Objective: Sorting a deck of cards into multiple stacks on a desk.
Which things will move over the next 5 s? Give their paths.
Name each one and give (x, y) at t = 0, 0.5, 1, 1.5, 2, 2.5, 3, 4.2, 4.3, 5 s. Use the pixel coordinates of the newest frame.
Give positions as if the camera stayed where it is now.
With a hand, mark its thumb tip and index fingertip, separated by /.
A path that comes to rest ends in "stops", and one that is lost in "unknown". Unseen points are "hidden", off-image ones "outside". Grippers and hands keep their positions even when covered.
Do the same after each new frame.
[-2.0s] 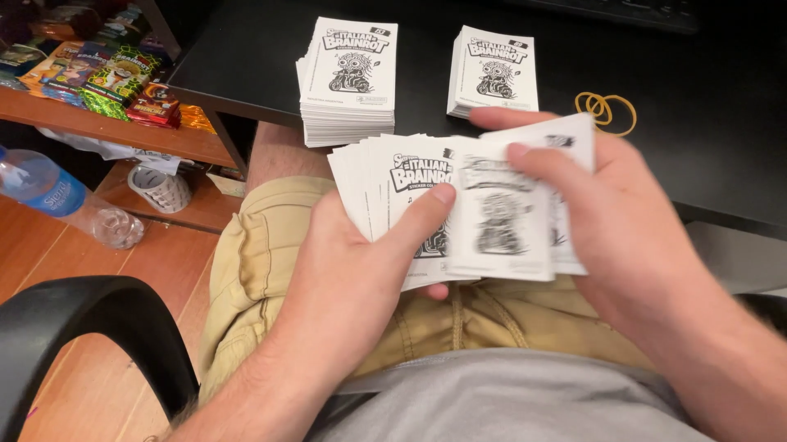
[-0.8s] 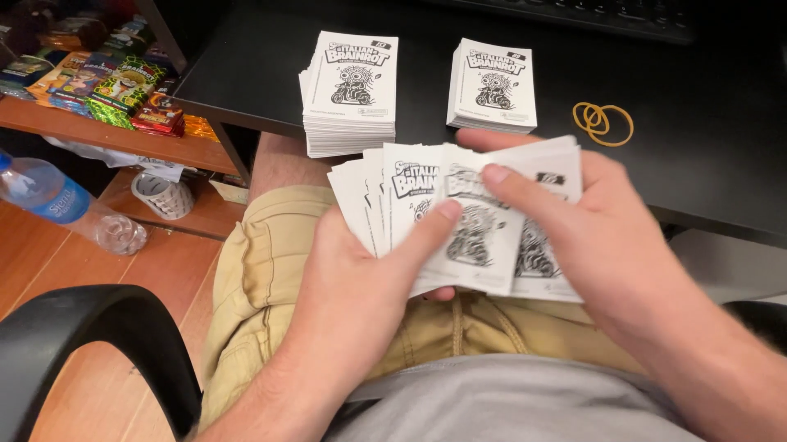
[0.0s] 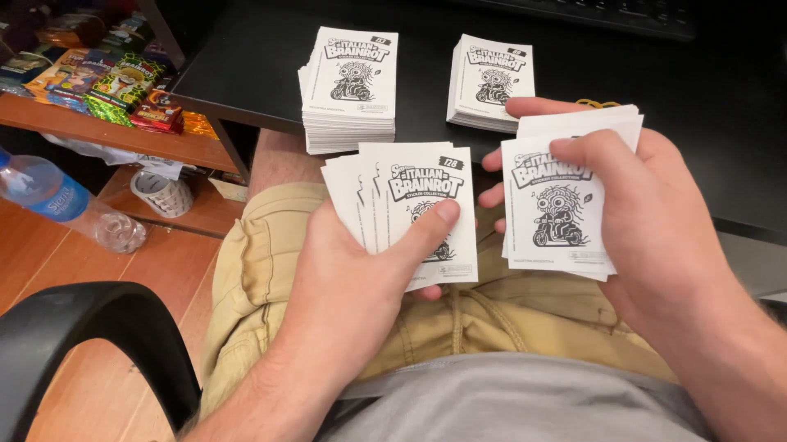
left hand: (452, 204)/(449, 194) (455, 199)/(463, 191) (482, 217)/(462, 189) (466, 205)/(453, 187) (449, 200)/(448, 190) (470, 209)/(460, 191) (450, 195)/(450, 188) (447, 194)/(447, 188) (457, 200)/(446, 183) (471, 207)/(454, 191)
right hand: (562, 151)/(503, 109) (525, 154)/(485, 122) (456, 178)/(453, 218) (499, 155)/(465, 128) (529, 155)/(491, 120) (488, 155)/(461, 153) (556, 150)/(497, 116) (565, 151)/(516, 110) (553, 153)/(498, 115) (512, 149)/(470, 128)

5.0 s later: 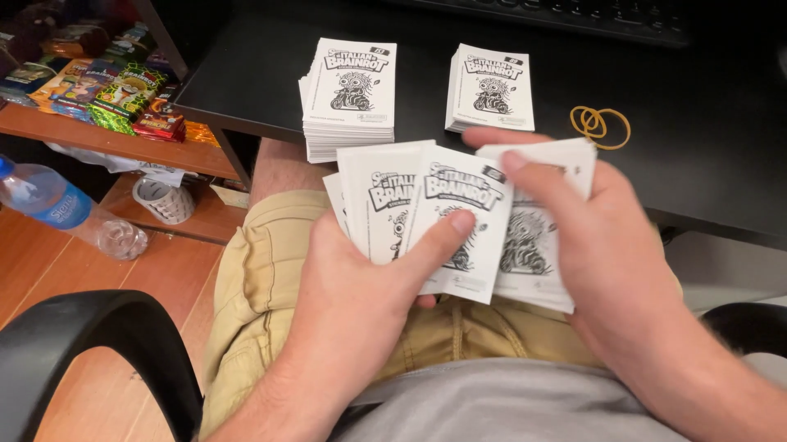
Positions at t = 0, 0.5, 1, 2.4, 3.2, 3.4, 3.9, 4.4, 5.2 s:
left hand: (467, 216)/(451, 200) (449, 205)/(443, 193) (447, 206)/(446, 197) (458, 211)/(456, 201) (477, 222)/(467, 203) (486, 230)/(478, 209) (460, 216)/(443, 181) (444, 206)/(441, 199) (441, 203)/(430, 191)
right hand: (507, 158)/(466, 137) (560, 155)/(510, 116) (535, 160)/(503, 120) (477, 181)/(451, 146) (490, 166)/(463, 151) (483, 176)/(457, 150) (520, 157)/(477, 137) (544, 161)/(504, 122) (548, 159)/(498, 120)

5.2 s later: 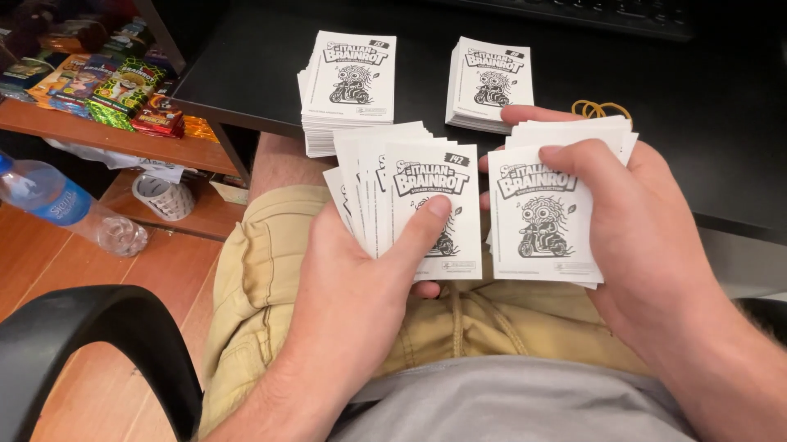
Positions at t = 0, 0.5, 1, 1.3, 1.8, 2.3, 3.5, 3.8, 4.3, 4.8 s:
left hand: (443, 198)/(431, 186) (436, 197)/(446, 190) (468, 212)/(452, 191) (444, 199)/(444, 195) (443, 195)/(457, 198) (473, 212)/(467, 198) (442, 197)/(434, 194) (463, 209)/(449, 189) (433, 194)/(436, 185) (447, 198)/(447, 184)
right hand: (551, 153)/(500, 115) (492, 168)/(472, 122) (482, 169)/(456, 131) (546, 157)/(509, 115) (512, 160)/(491, 112) (477, 171)/(463, 125) (583, 145)/(531, 102) (504, 159)/(463, 123) (572, 151)/(527, 110) (482, 171)/(470, 126)

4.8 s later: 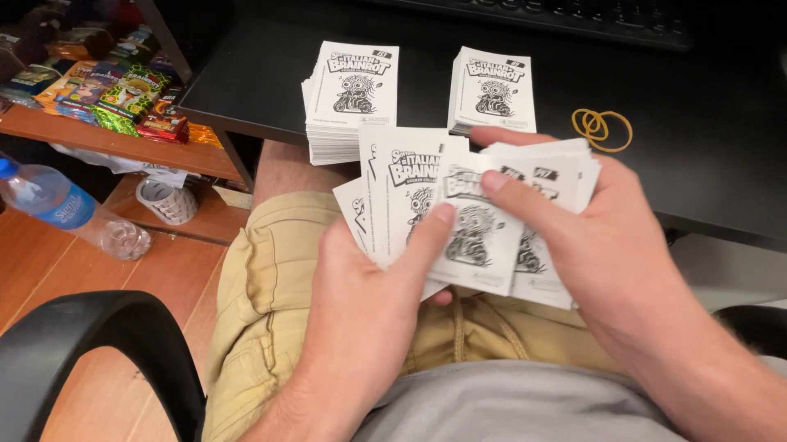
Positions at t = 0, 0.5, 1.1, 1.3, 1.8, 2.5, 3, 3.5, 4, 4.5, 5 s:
deck of white Italian Brainrot cards: (467, 216) (468, 212) (476, 210) (475, 218) (477, 220) (523, 210) (499, 231) (534, 224) (516, 238) (483, 240) (480, 246)
left hand: (449, 206)/(449, 192) (461, 217)/(442, 198) (445, 211)/(431, 193) (456, 212)/(462, 204) (483, 222)/(478, 215) (514, 249)/(481, 254) (518, 254)/(492, 271) (453, 161)/(556, 170) (481, 175)/(547, 201) (468, 183)/(553, 186) (494, 232)/(543, 224)
right hand: (484, 179)/(471, 135) (511, 166)/(473, 126) (552, 157)/(509, 114) (486, 169)/(468, 130) (483, 169)/(461, 154) (522, 166)/(499, 121) (469, 189)/(447, 153) (511, 138)/(455, 184) (503, 162)/(506, 157) (451, 347)/(442, 129) (441, 337)/(422, 177)

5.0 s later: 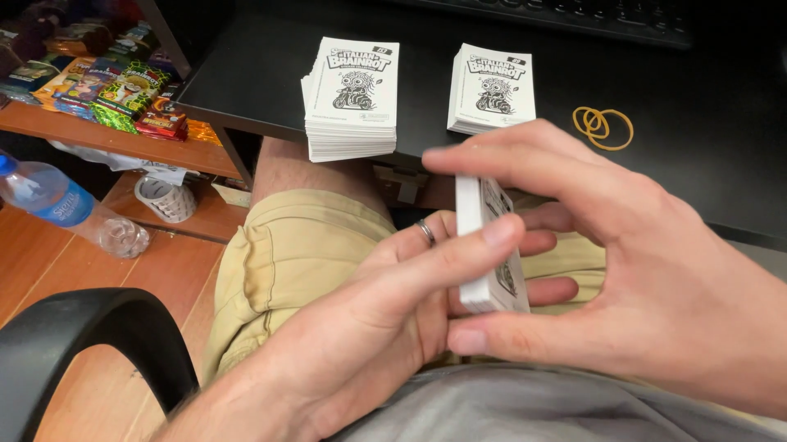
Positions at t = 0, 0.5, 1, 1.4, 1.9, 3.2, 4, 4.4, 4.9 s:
deck of white Italian Brainrot cards: (492, 243) (542, 60) (499, 79) hidden hidden hidden hidden hidden hidden
short stack of white cards: (493, 88) (493, 88) (493, 88) (495, 164) (475, 228) (521, 71) stops
tall stack of white cards: (352, 97) (352, 97) (352, 97) (352, 97) (352, 97) (352, 97) (417, 219) (453, 285) (445, 242)
left hand: (510, 229)/(556, 222) (513, 244)/(514, 263) (477, 214)/(482, 243) (455, 188)/(471, 189) (486, 192)/(546, 203) (294, 160)/(331, 162) (416, 160)/(480, 163) (483, 250)/(510, 268) (476, 234)/(488, 204)
right hand: (451, 336)/(432, 173) (497, 125)/(508, 16) (467, 143)/(453, 65) (481, 238)/(442, 123) (445, 326)/(432, 170) (410, 122)/outside (379, 311)/(344, 181) (415, 372)/(390, 175) (508, 160)/(485, 116)

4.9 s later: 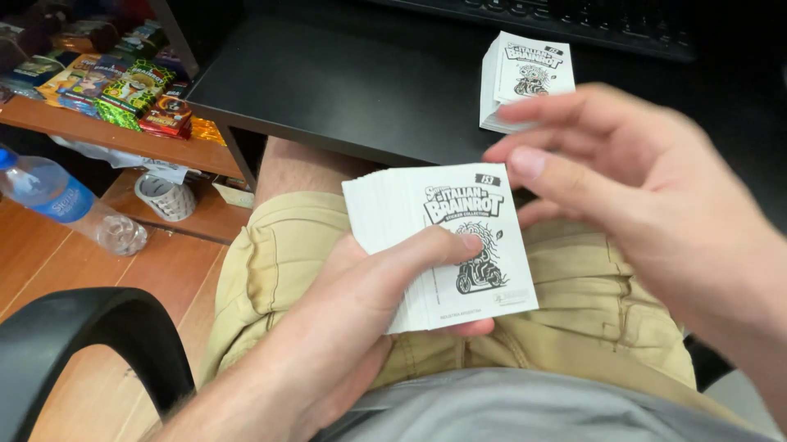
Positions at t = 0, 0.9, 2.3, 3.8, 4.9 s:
tall stack of white cards: (449, 248) (437, 231) (453, 224) (443, 232) (440, 226)
left hand: (480, 241)/(491, 211) (460, 226)/(457, 193) (476, 232)/(475, 181) (482, 238)/(476, 185) (466, 228)/(461, 189)
right hand: (512, 169)/(489, 125) (550, 185)/(503, 150) (506, 177)/(470, 148) (451, 196)/(434, 216) (516, 171)/(480, 134)

